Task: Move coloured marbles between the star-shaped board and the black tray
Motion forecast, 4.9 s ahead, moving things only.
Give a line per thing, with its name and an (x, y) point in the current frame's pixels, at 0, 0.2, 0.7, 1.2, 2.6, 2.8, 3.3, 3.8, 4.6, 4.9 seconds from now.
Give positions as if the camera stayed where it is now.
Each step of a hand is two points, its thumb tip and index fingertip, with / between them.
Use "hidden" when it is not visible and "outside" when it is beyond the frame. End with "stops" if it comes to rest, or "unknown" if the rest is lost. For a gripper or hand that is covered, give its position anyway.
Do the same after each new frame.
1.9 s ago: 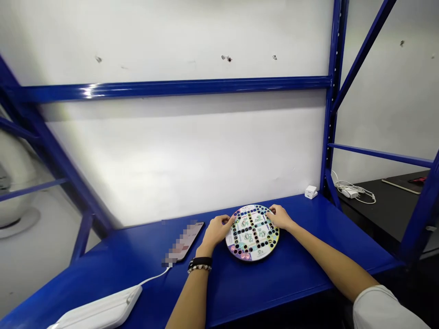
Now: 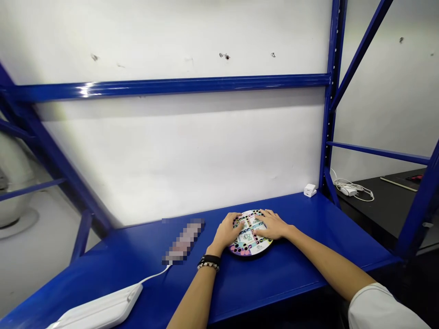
round black tray lid with printed game face: (250, 232) (250, 233) (251, 238) (251, 236) (289, 207) stops
left hand: (242, 222)/(242, 215) (240, 220)/(240, 213) (241, 222)/(238, 213) (235, 212)/(233, 211) (242, 223)/(243, 222) (246, 226)/(245, 220) (244, 224)/(242, 217) stops
right hand: (254, 234)/(254, 216) (254, 233)/(257, 212) (255, 234)/(259, 211) (256, 233)/(259, 212) (274, 216)/(273, 216) (267, 219)/(269, 218) (262, 223)/(264, 217) (260, 222)/(262, 215) (265, 219)/(269, 218) (265, 221)/(269, 220)

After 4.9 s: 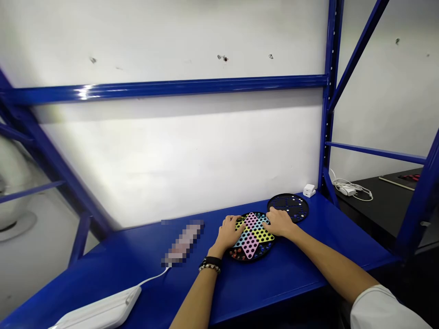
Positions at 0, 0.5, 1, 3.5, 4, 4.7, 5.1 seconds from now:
right hand: (264, 221)/(268, 220) (261, 234)/(268, 228) (263, 228)/(270, 223) (289, 205)/(292, 208) (269, 220)/(273, 223) (263, 228)/(269, 232) (264, 219)/(269, 229)

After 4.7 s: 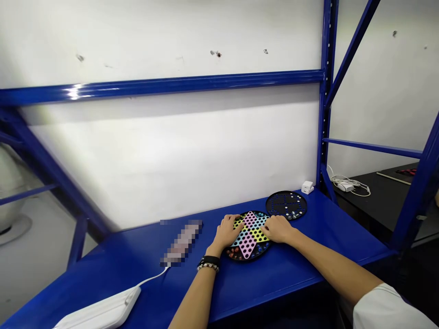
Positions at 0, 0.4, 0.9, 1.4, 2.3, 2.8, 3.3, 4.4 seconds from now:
star-shaped Chinese checkers board: (248, 236) (248, 236) (248, 236) (248, 236) (250, 244) stops
right hand: (262, 226)/(268, 230) (263, 216)/(268, 226) (288, 201)/(290, 206) (267, 219)/(265, 217) (261, 224)/(261, 219) (261, 223)/(263, 221) (261, 221)/(267, 226) (261, 222)/(266, 222)

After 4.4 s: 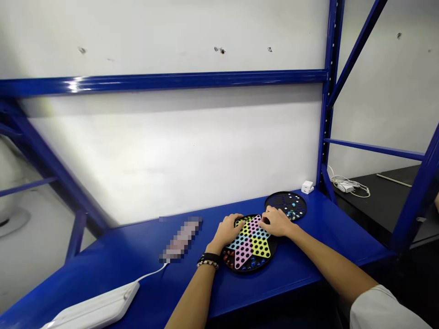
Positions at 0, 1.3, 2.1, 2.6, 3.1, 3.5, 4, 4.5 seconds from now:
left hand: (243, 221)/(243, 217) (243, 221)/(243, 216) (248, 224)/(246, 226) (252, 227)/(250, 223) (252, 226)/(252, 220) stops
right hand: (260, 221)/(265, 221) (276, 205)/(281, 208) (256, 228)/(259, 219) (256, 226)/(265, 225) (254, 225)/(262, 227) (254, 231)/(251, 221) (251, 226)/(255, 222) (256, 222)/(256, 224)

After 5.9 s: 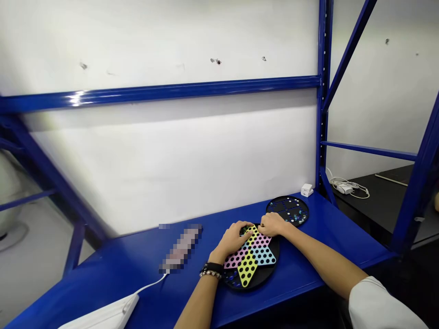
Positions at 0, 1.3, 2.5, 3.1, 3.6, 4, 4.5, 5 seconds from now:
right hand: (260, 227)/(265, 230) (258, 227)/(265, 233) (273, 206)/(277, 212) (259, 228)/(262, 229) (256, 229)/(256, 226) (259, 226)/(263, 232) (270, 211)/(275, 214) (260, 227)/(262, 225)

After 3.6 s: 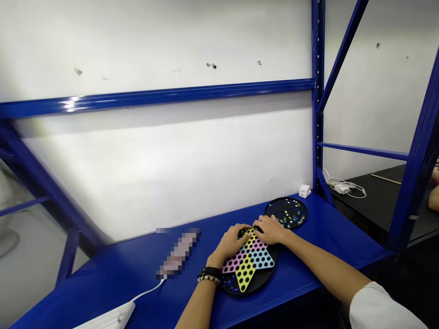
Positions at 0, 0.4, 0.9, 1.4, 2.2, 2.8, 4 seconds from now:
left hand: (251, 233)/(252, 227) (251, 233)/(252, 228) (250, 233)/(252, 228) (251, 233)/(252, 228) (251, 244)/(248, 227) (249, 235)/(242, 221) (250, 249)/(248, 226)
right hand: (255, 231)/(254, 228) (258, 228)/(262, 234) (269, 213)/(273, 216) (258, 229)/(260, 227) (259, 230)/(263, 235) (258, 233)/(257, 231) (253, 235)/(256, 231)

